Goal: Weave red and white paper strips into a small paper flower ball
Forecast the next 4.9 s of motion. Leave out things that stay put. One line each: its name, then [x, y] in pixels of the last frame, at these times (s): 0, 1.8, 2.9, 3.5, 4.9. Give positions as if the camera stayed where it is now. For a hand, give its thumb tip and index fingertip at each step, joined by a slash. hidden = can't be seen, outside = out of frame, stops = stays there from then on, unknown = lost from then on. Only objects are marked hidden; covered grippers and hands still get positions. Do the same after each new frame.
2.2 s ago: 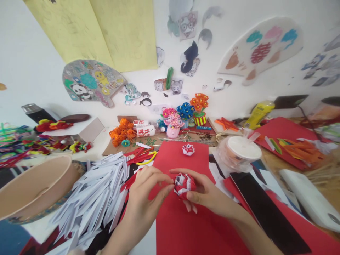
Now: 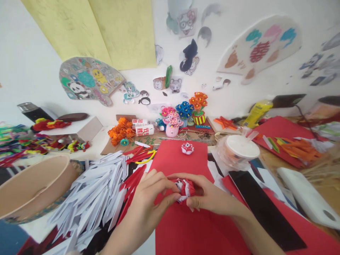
red and white paper flower ball: [184, 189] [188, 171] [182, 173] [182, 174] [181, 175]
right hand: [182, 205]/[170, 179] [197, 170]/[181, 161] [181, 185]/[174, 164] [182, 187]/[175, 162] [189, 177]/[178, 170]

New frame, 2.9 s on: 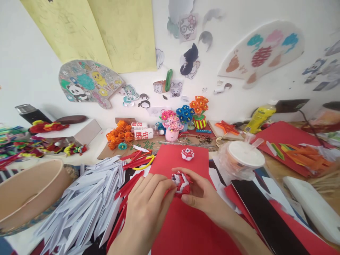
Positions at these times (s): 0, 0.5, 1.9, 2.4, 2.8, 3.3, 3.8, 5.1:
right hand: [180, 198]/[174, 172] [181, 200]/[174, 171] [189, 189]/[177, 180] [197, 175]/[183, 188] [198, 175]/[179, 176] [187, 190]/[172, 182] [185, 194]/[171, 184] [184, 208]/[173, 176]

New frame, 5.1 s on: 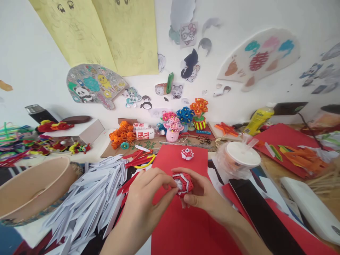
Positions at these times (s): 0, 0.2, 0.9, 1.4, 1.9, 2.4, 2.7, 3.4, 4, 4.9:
red and white paper flower ball: [183, 184] [183, 184] [180, 186] [181, 187] [181, 187] [181, 186] [180, 187] [180, 191] [180, 191] [183, 189]
left hand: [172, 187]/[174, 189] [173, 188]/[176, 189] [172, 190]/[176, 195] [176, 185]/[175, 194] [177, 185]/[175, 194] [172, 188]/[176, 192] [170, 191]/[173, 199] [175, 189]/[173, 201] [174, 190]/[172, 201] [173, 191]/[176, 194]
right hand: [182, 201]/[173, 172] [179, 200]/[172, 172] [176, 200]/[170, 175] [179, 205]/[171, 176] [178, 205]/[170, 177] [179, 201]/[170, 176] [175, 202]/[169, 178] [179, 208]/[170, 181] [178, 206]/[170, 181] [192, 189]/[177, 197]

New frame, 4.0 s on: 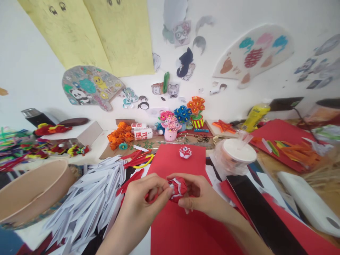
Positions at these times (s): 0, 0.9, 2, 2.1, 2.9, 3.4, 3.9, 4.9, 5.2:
red and white paper flower ball: [177, 189] [179, 187] [180, 190] [180, 191] [180, 189] [181, 190] [180, 191] [179, 188] [181, 184]
left hand: [171, 188]/[169, 199] [169, 189]/[172, 192] [174, 188]/[174, 199] [175, 187]/[174, 199] [172, 194]/[173, 203] [172, 188]/[173, 196] [175, 189]/[171, 194] [172, 185]/[171, 196] [177, 194]/[174, 175]
right hand: [175, 204]/[167, 179] [188, 186]/[174, 195] [181, 183]/[176, 198] [181, 183]/[176, 198] [181, 181]/[177, 196] [182, 183]/[177, 197] [181, 183]/[176, 196] [179, 189]/[174, 195] [189, 178]/[178, 196]

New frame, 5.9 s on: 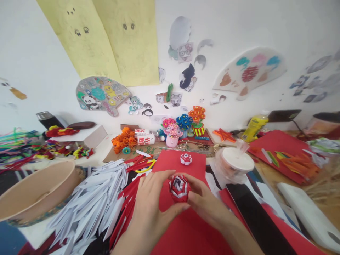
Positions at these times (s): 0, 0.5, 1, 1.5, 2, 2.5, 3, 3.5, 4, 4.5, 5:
red and white paper flower ball: [179, 188] [180, 190] [185, 196] [183, 196] [184, 198] [185, 200] [186, 198] [186, 202] stops
left hand: [183, 201]/[174, 175] [190, 205]/[177, 179] [175, 192]/[180, 195] [176, 190]/[177, 199] [177, 193]/[179, 199] [178, 195]/[176, 204] [177, 197]/[178, 204] [180, 194]/[177, 204] [180, 199]/[181, 205] [179, 203]/[178, 213] [179, 194]/[180, 199]
right hand: [188, 194]/[175, 176] [190, 196]/[173, 179] [193, 205]/[173, 185] [189, 201]/[173, 186] [193, 194]/[174, 194] [193, 191]/[180, 206] [192, 186]/[183, 207] [192, 188]/[184, 211] [193, 191]/[184, 211] [195, 192]/[184, 215] [196, 189]/[182, 212]

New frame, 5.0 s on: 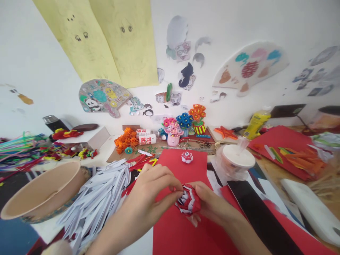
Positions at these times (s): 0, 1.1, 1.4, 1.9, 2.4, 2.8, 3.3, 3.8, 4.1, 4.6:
red and white paper flower ball: [188, 199] [187, 198] [188, 198] [189, 200] [189, 200] [188, 198] [188, 199] [189, 198] [190, 195] [189, 191]
left hand: [179, 191]/[180, 195] [179, 189]/[180, 196] [180, 190]/[181, 197] [184, 188]/[177, 192] [186, 191]/[177, 195] [184, 192]/[184, 197] [183, 193]/[182, 204] [176, 185]/[178, 192] [186, 201]/[184, 196] [173, 190]/[182, 190]
right hand: [195, 185]/[182, 208] [194, 183]/[185, 206] [195, 183]/[188, 209] [196, 185]/[185, 208] [196, 185]/[184, 207] [194, 183]/[189, 208] [193, 185]/[189, 210] [197, 180]/[188, 209] [193, 176]/[182, 206] [192, 172]/[172, 187]

